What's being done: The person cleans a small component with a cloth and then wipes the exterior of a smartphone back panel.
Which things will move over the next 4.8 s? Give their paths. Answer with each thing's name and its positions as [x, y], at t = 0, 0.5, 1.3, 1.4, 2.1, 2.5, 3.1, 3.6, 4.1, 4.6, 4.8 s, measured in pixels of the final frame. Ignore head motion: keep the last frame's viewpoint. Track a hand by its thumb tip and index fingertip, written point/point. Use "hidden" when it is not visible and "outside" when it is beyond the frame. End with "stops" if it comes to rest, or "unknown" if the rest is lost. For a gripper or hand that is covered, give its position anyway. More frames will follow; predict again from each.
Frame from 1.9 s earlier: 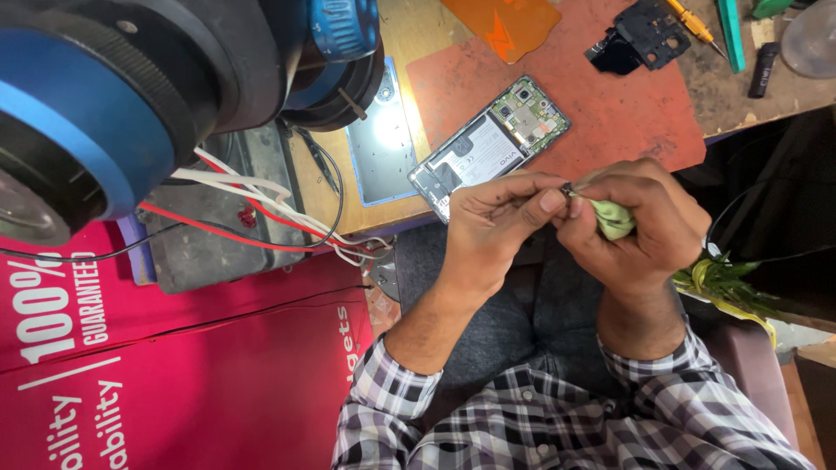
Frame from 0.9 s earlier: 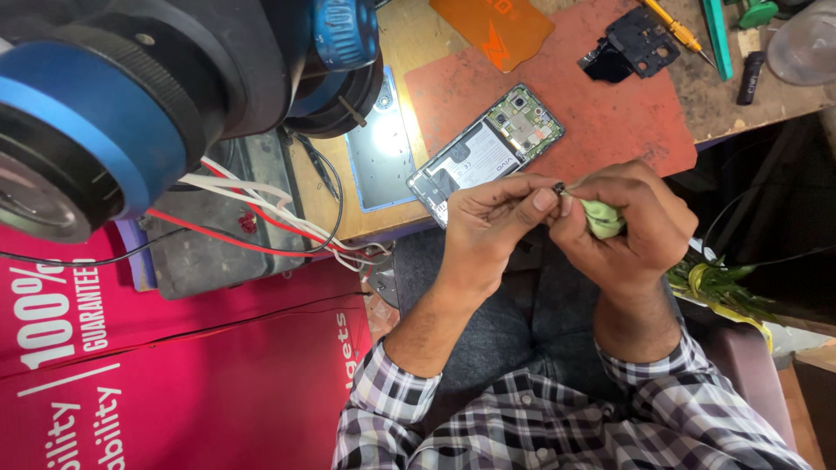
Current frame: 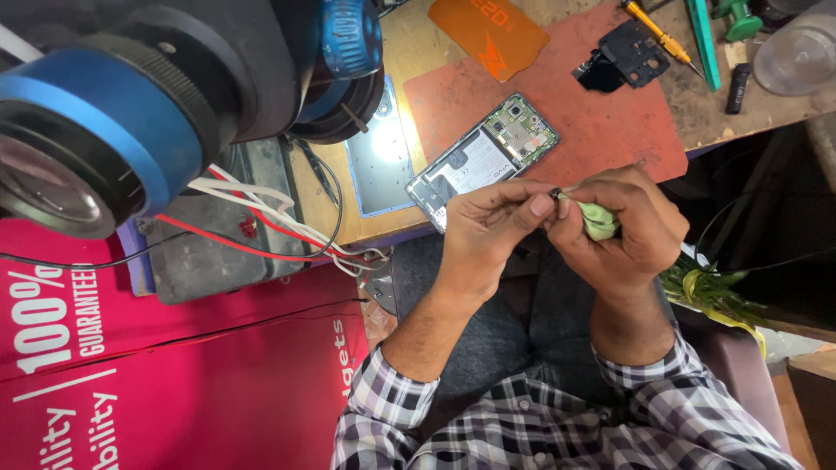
small black component: [555, 193] [554, 193] [553, 190] [555, 191] [545, 188] [542, 187] [538, 184] [522, 165] hidden hidden hidden
light green cloth: [598, 221] [601, 221] [594, 219] [605, 217] [601, 206] [647, 201] [596, 201] [574, 175] [647, 110] [643, 91] [644, 78]
opened smartphone body: [481, 161] [481, 161] [481, 161] [481, 161] [481, 161] [481, 161] [481, 161] [481, 161] [484, 137] [511, 113] [506, 110]
left hand: [540, 203]/[553, 189] [540, 203]/[552, 189] [538, 201]/[551, 187] [540, 201]/[552, 187] [533, 195]/[548, 184] [563, 292]/[568, 278] [525, 193]/[537, 183] [511, 171]/[524, 168] [512, 171]/[480, 103] [543, 150]/[509, 71] [472, 152]/[425, 114]
right hand: [557, 190]/[583, 191] [560, 191]/[581, 191] [555, 191]/[583, 189] [557, 189]/[582, 186] [562, 181]/[583, 181] [608, 166]/[625, 170] [558, 175]/[568, 169] [537, 167]/[535, 162] [616, 97]/[623, 95] [621, 85]/[626, 81] [618, 73]/[616, 68]

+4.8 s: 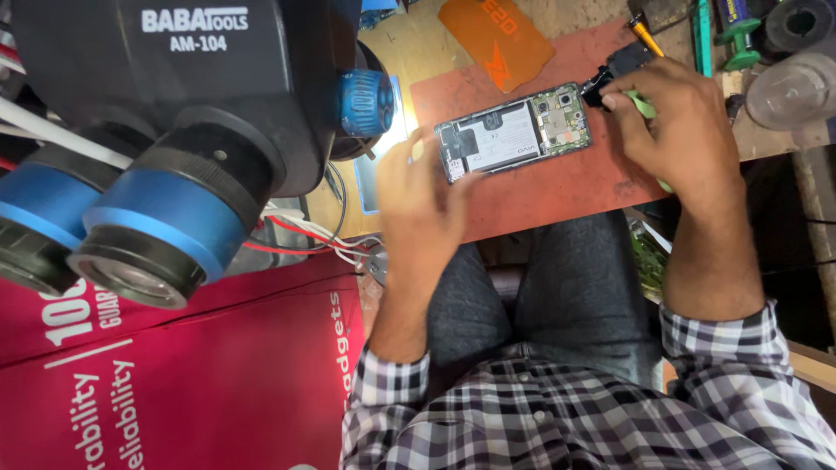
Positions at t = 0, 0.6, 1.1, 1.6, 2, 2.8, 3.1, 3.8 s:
light green cloth: [643, 108] [596, 103] [561, 115] [563, 126] [567, 119] [561, 14] [578, 19] [579, 41]
blue-edged phone back panel: [381, 149] [381, 149] [381, 149] [382, 151] [411, 117] [474, 60] [487, 59] [487, 68]
left hand: [474, 174]/[430, 138] [410, 192]/[343, 170] [420, 192]/[343, 168] [415, 206]/[346, 184] [433, 189]/[366, 155] [448, 128]/[409, 58] [422, 118]/[413, 98] [469, 147]/[458, 111]
right hand: [619, 102]/[618, 96] [546, 122]/[558, 72] [544, 178]/[539, 102] [551, 183]/[541, 108] [548, 179]/[545, 100] [527, 21]/[540, 14] [549, 29]/[558, 21] [547, 48]/[550, 19]

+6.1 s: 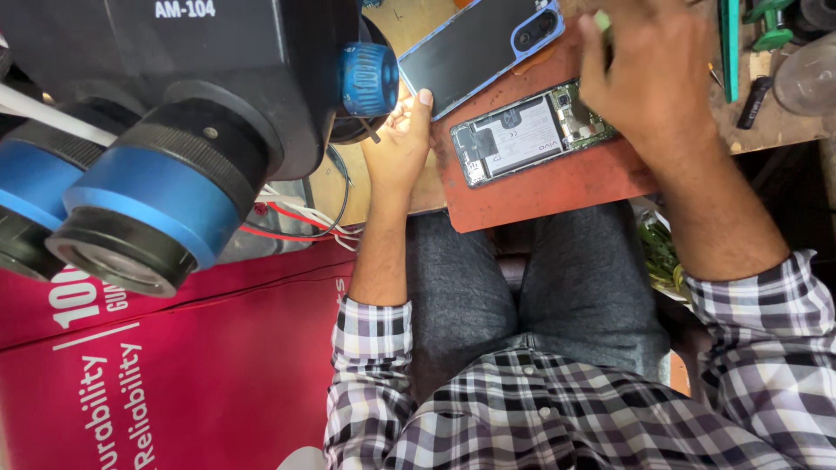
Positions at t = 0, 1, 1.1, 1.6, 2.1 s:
opened smartphone body: [533, 131] [533, 131] [533, 131] [508, 127] [469, 101]
blue-edged phone back panel: [478, 46] [441, 62] [433, 65] [419, 102] [474, 182]
left hand: [426, 95]/[429, 96] [395, 114]/[387, 110] [391, 120]/[384, 108] [400, 175]/[390, 133] [451, 240]/[432, 185]

